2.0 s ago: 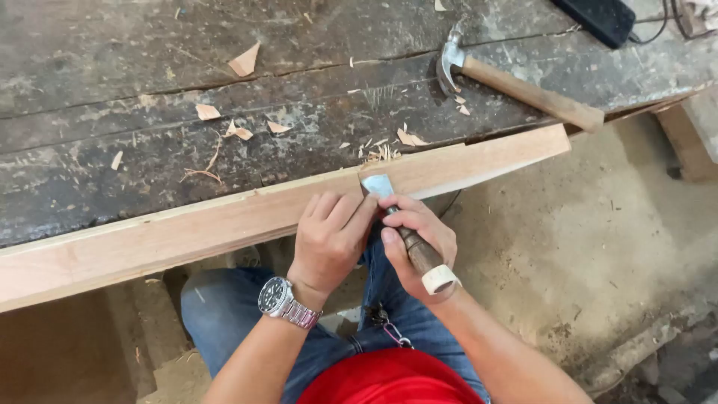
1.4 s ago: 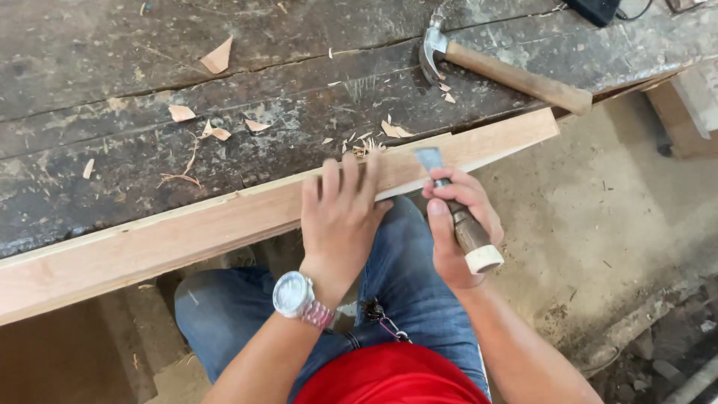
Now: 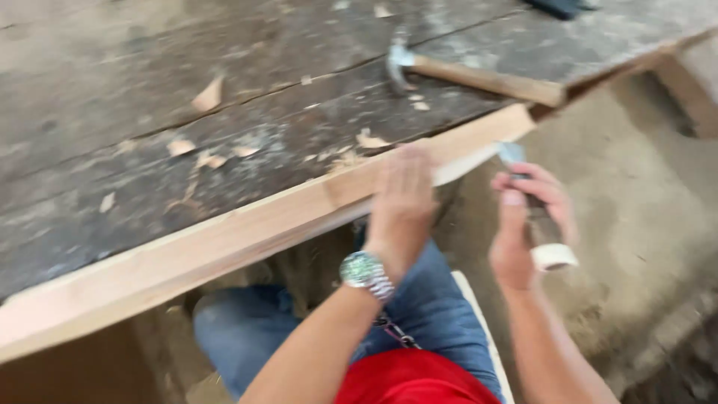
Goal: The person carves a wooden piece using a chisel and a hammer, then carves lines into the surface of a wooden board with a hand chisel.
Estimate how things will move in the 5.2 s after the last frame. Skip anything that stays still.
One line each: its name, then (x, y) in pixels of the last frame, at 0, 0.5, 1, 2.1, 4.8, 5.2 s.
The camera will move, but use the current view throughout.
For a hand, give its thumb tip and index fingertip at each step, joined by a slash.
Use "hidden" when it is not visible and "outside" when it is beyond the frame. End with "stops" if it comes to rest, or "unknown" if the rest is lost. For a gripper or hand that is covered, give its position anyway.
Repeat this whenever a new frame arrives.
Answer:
wood-handled chisel with white collar: (534, 209) (480, 217) (445, 176) (334, 200) hidden (284, 69)
long pale wooden board panel: (258, 227) (258, 227) (258, 227) (258, 227) (289, 169) (285, 264)
left hand: (434, 204)/(421, 151) (320, 236)/(314, 216) (319, 226)/(313, 212) (237, 220)/(230, 214) unknown
right hand: (513, 190)/(520, 184) (459, 206)/(464, 190) (405, 164)/(421, 154) (295, 202)/(308, 196) (454, 241)/(404, 186) (406, 238)/(369, 233)

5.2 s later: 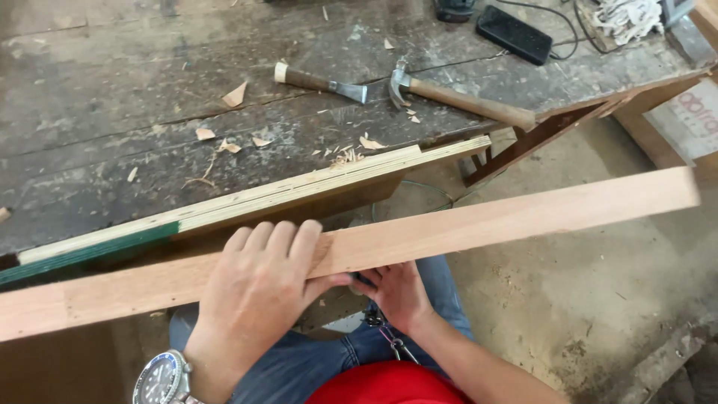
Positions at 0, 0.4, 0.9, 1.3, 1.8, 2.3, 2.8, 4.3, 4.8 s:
long pale wooden board panel: (297, 260) (241, 249) (262, 227) (255, 230) (242, 223) (239, 219) (230, 226) (220, 248) (220, 248)
left hand: (347, 281)/(311, 226) (288, 253)/(256, 226) (309, 236)/(284, 208) (307, 231)/(277, 194) (245, 247)/(197, 208) (244, 247)/(196, 209) (242, 247)/(193, 213) (293, 250)/(274, 218) (184, 265)/(141, 244)
right hand: (406, 246)/(372, 243) (466, 194)/(446, 189) (481, 183)/(467, 183) (461, 184)/(467, 178) (482, 176)/(503, 161) (356, 184)/(358, 174) (354, 183)/(354, 177) (357, 186)/(356, 182) (359, 183)/(360, 182)

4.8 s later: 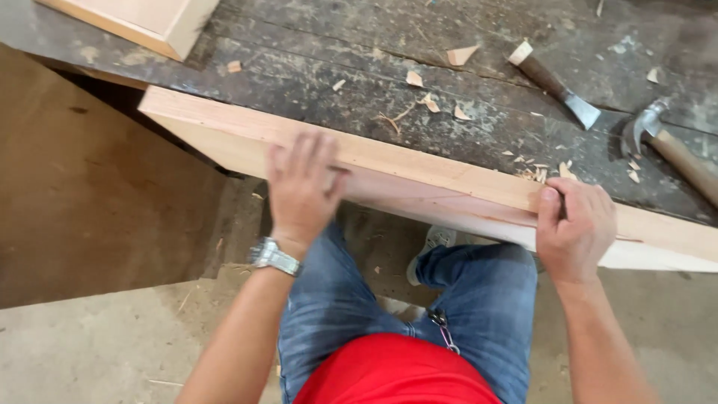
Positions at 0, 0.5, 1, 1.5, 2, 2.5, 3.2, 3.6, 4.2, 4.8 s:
wood-handled chisel with white collar: (553, 85) (553, 85) (553, 85) (553, 85) (553, 85) (553, 85) (553, 85) (561, 63) (553, 64) (594, 96)
left hand: (347, 173)/(330, 137) (346, 185)/(286, 149) (397, 217)/(371, 174) (435, 226)/(432, 182) (438, 202)/(439, 160) (301, 159)/(266, 121) (475, 180)/(472, 153) (475, 185)/(473, 156) (486, 182)/(479, 135) (465, 177)/(460, 148)
right hand: (550, 190)/(551, 190) (554, 188)/(555, 184) (556, 184)/(556, 181) (552, 185)/(556, 181) (561, 193)/(560, 194) (558, 182)/(557, 185) (569, 83)/(590, 58) (553, 85)/(574, 56) (557, 85)/(565, 53) (609, 103)/(582, 87)

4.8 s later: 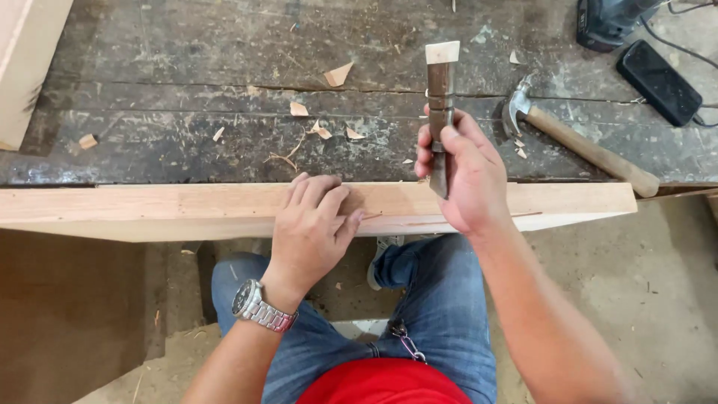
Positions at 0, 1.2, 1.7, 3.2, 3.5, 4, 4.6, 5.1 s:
wood-handled chisel with white collar: (441, 119) (345, 182) (353, 183) (374, 195) (385, 178) (389, 180) (385, 186) (396, 169)
claw hammer with wooden handle: (574, 141) (573, 143) (570, 108) (487, 197) (598, 154) (540, 164) (513, 181) (607, 155)
left hand: (359, 214)/(345, 189) (371, 200)/(358, 173) (376, 203)/(366, 177) (396, 198)/(391, 151) (406, 194)/(389, 171) (412, 197)/(395, 172) (413, 190)/(402, 156) (418, 189)/(400, 164)
right hand: (453, 123)/(431, 112) (516, 136)/(535, 108) (543, 111)/(560, 101) (461, 187)/(459, 161) (472, 181)/(476, 164) (494, 155)/(519, 142) (485, 163)/(496, 152) (505, 160)/(519, 141)

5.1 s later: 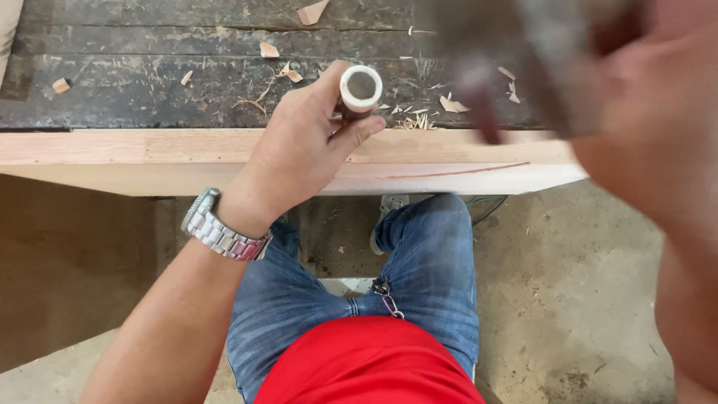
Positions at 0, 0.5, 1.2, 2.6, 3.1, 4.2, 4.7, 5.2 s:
wood-handled chisel with white collar: (357, 99) (361, 87) (341, 86) (253, 145) (254, 148) (264, 132) (254, 146) (243, 146)
claw hammer with wooden handle: (572, 50) (504, 37) (522, 63) hidden (228, 75) hidden hidden (167, 46)
left hand: (383, 123)/(364, 94) (385, 113)/(364, 90) (371, 105)/(358, 81) (254, 142)/(242, 129) (259, 148)/(246, 134) (268, 136)/(255, 123) (260, 145)/(248, 132) (251, 144)/(240, 132)
right hand: (475, 84)/(489, 58) (480, 58)/(494, 32) (500, 75)/(522, 67) (204, 43)/(211, 36) (206, 91)/(210, 88) unknown

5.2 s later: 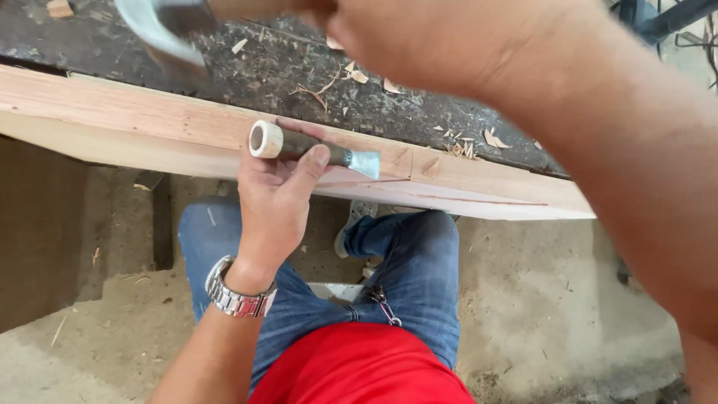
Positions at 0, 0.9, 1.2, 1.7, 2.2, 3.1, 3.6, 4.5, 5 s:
wood-handled chisel with white collar: (313, 150) (324, 153) (326, 156) (332, 155) (342, 155) (340, 130) (345, 132) (343, 136) (353, 122)
claw hammer with wooden handle: (269, 9) (275, 46) (271, 28) (344, 78) (343, 50) (348, 47) (350, 46) (374, 41) outside
left hand: (324, 151)/(313, 133) (332, 155)/(315, 134) (335, 158)/(320, 138) (336, 157)/(320, 134) (350, 158)/(330, 130) (348, 128)/(331, 108) (349, 131)/(334, 111) (348, 136)/(331, 115) (358, 124)/(339, 98)
right hand: (324, 36)/(326, 33) (307, 67)/(292, 56) (307, 57)/(282, 42) (329, 89)/(327, 82) (334, 69)/(314, 40) unknown

